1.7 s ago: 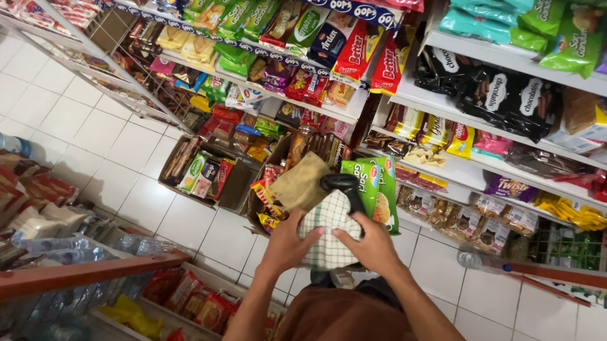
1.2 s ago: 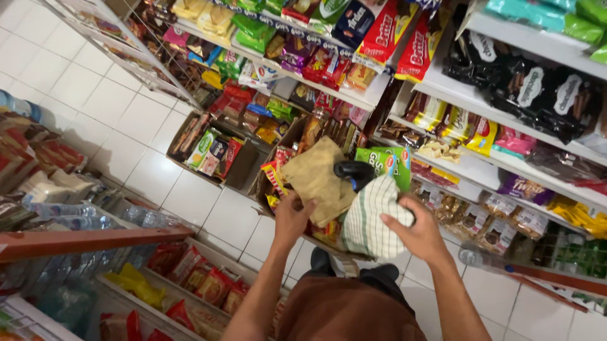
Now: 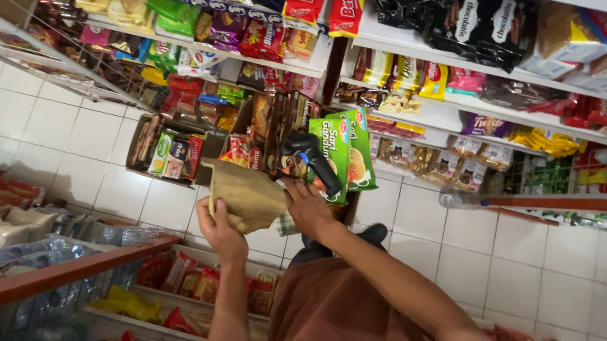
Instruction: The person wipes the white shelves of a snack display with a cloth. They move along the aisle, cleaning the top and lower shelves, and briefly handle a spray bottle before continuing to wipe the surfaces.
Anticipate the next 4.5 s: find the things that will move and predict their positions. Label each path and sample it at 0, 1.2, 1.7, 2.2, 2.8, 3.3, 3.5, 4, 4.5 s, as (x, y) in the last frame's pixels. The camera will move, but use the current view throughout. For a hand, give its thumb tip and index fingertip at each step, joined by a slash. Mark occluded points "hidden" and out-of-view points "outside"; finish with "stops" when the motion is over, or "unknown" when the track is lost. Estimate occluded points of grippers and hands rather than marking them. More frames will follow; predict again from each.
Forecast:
white checkered cloth: (285, 222) (319, 221) (319, 221) (319, 221) hidden hidden hidden hidden hidden
tan cleaning cloth: (246, 195) (463, 312) outside outside hidden hidden hidden hidden hidden
left hand: (218, 201)/(218, 202) (428, 294)/(420, 267) (545, 246)/(549, 225) outside unknown
right hand: (296, 212)/(286, 192) (438, 261)/(433, 251) (522, 223)/(532, 186) outside unknown

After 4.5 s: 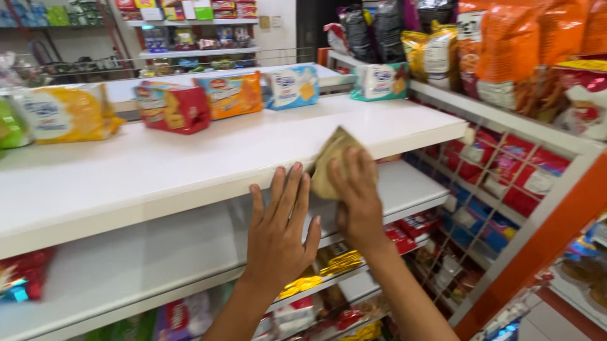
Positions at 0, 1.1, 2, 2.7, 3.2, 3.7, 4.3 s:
tan cleaning cloth: (340, 163) (386, 144) outside outside (267, 168) (402, 130) (377, 142)
left hand: (314, 219)/(303, 177) (309, 209)/(305, 173) outside outside (265, 232)/(232, 193) (398, 185)/(398, 145) (378, 198)/(367, 165)
right hand: (347, 190)/(339, 162) (385, 173)/(390, 138) outside outside (266, 218)/(231, 189) (394, 162)/(389, 136) (369, 175)/(369, 146)

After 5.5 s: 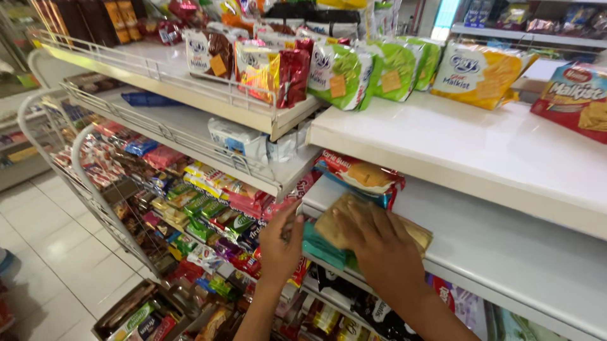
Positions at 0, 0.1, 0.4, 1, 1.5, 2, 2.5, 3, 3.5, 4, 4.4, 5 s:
tan cleaning cloth: (372, 227) (370, 229) (356, 217) (411, 250) outside outside outside outside outside outside outside outside
large cardboard box of snacks: (213, 322) (213, 322) (213, 322) (213, 322) (213, 322) (213, 322) (213, 322) (213, 322) (213, 322) (121, 318) (132, 310) (170, 327)
left hand: (299, 216)/(296, 201) (303, 217)/(303, 203) (305, 218)/(306, 205) (334, 239)/(315, 214) outside/(476, 332) outside outside outside outside outside outside/(144, 340) outside/(160, 337)
right hand: (359, 242)/(340, 208) (331, 256)/(339, 208) (329, 228)/(317, 194) (386, 263)/(367, 226) outside outside outside outside outside outside outside outside

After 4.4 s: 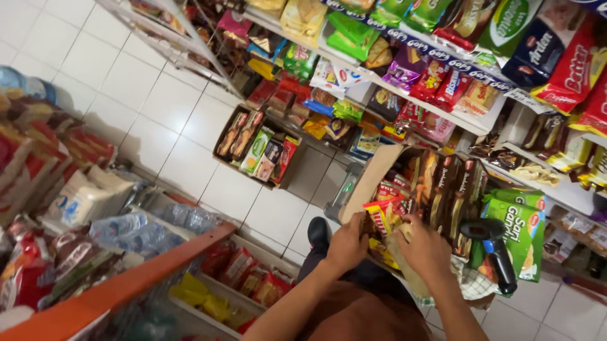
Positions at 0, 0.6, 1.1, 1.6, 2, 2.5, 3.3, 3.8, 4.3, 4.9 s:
white checkered cloth: (474, 284) (474, 284) (474, 284) (474, 284) (474, 284) (474, 284) (397, 234) (486, 286) (545, 321) (602, 334)
tan cleaning cloth: (410, 256) (413, 238) (430, 241) (443, 253) (491, 282) (537, 298) (583, 310) (557, 308) (565, 319) outside
black barcode scanner: (495, 250) (495, 250) (495, 250) (495, 250) (491, 233) (539, 238) (588, 254) (561, 253) (532, 252) outside
large cardboard box of snacks: (438, 218) (445, 214) (440, 221) (427, 217) (451, 210) stops
left hand: (365, 236)/(362, 214) (369, 239)/(368, 205) (376, 201)/(374, 178) (372, 201)/(379, 181) (448, 213)/(452, 197) (475, 215)/(471, 199) (354, 216)/(359, 211) (449, 279)/(460, 273) (529, 287)/(517, 254) outside
right hand: (396, 230)/(405, 217) (405, 230)/(413, 223) (417, 233)/(422, 224) (464, 234)/(497, 225) (507, 263)/(530, 241) (552, 283)/(559, 271) (583, 301)/(585, 282) (560, 301)/(563, 281) (560, 311)/(555, 280) outside

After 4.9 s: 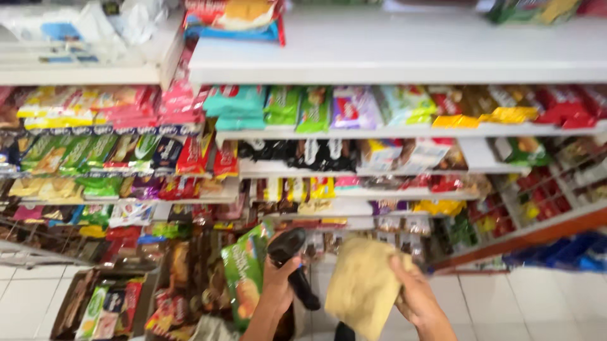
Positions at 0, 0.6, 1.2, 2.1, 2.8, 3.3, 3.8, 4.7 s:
tan cleaning cloth: (365, 284) (412, 164) outside (239, 250) (254, 252) outside outside outside
black barcode scanner: (292, 260) (362, 191) (280, 49) (226, 287) (220, 297) hidden hidden hidden
left hand: (300, 261)/(287, 238) (383, 218)/(377, 172) (284, 74)/(262, 3) (244, 290)/(212, 284) (230, 295)/(199, 298) (229, 42)/outside outside outside
right hand: (394, 259)/(381, 255) (411, 173)/(416, 143) outside (242, 257)/(231, 250) (247, 253)/(238, 246) outside outside outside

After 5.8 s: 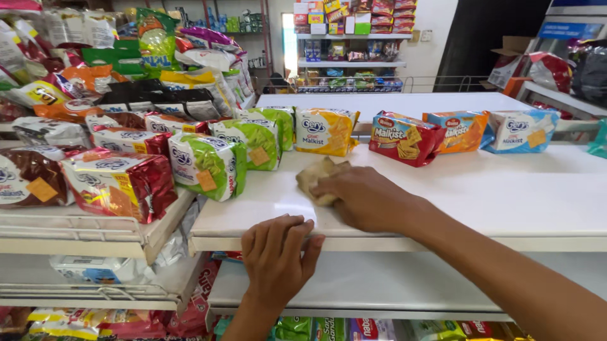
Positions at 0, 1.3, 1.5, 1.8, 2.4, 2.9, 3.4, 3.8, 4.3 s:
tan cleaning cloth: (321, 180) (435, 178) (410, 179) (458, 198) (464, 200) (539, 168) outside outside outside
left hand: (319, 232)/(308, 225) (385, 225)/(376, 220) (385, 226)/(376, 220) (381, 227)/(377, 224) (476, 229)/(466, 229) (588, 234)/(569, 223) (604, 229)/(577, 222) outside outside
right hand: (337, 204)/(318, 193) (453, 184)/(449, 184) (414, 183)/(406, 183) (511, 221)/(460, 205) (513, 224)/(471, 206) (552, 197)/(544, 196) outside outside outside

